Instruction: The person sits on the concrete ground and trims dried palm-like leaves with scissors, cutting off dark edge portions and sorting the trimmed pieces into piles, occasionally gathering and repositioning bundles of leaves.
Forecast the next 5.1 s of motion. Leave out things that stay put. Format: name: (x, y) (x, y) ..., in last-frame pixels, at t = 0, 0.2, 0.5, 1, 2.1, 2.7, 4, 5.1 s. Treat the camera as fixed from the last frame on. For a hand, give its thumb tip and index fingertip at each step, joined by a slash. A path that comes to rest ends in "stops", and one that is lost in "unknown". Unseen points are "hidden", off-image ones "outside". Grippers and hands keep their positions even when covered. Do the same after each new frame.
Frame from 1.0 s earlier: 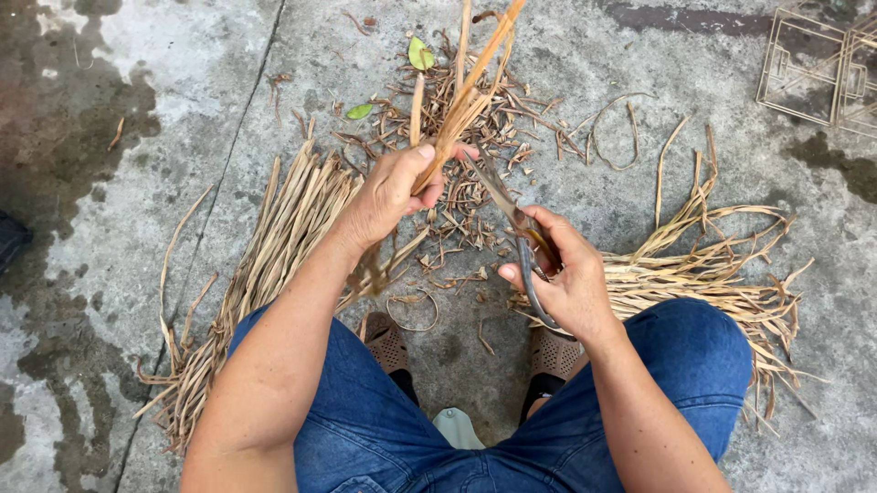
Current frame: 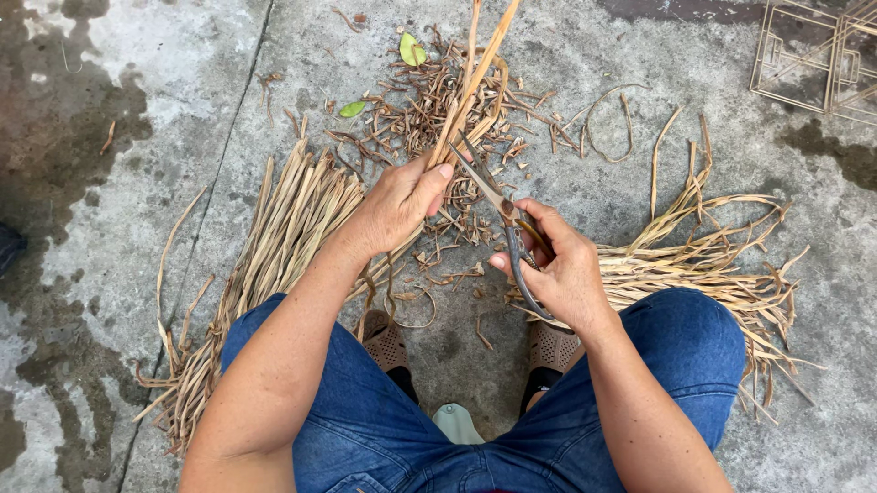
bunch of dried leaf strips: (441, 155) (440, 156) (441, 162) (454, 181) (417, 176) (369, 178) (429, 205) (567, 258)
large metal scissors: (508, 211) (508, 210) (507, 210) (509, 216) (595, 196) (557, 190) (540, 204) (696, 241)
left hand: (450, 167)/(459, 162) (449, 174)/(454, 165) (450, 176)/(442, 193) (456, 198)/(454, 190) (421, 188)/(450, 185) (371, 174)/(418, 190) (422, 218)/(448, 229) (531, 309)/(545, 286)
right hand: (493, 258)/(519, 204) (495, 258)/(522, 205) (493, 258)/(518, 206) (496, 263)/(516, 217) (564, 215)/(562, 196) (560, 204)/(525, 192) (520, 223)/(519, 215) (643, 214)/(657, 205)

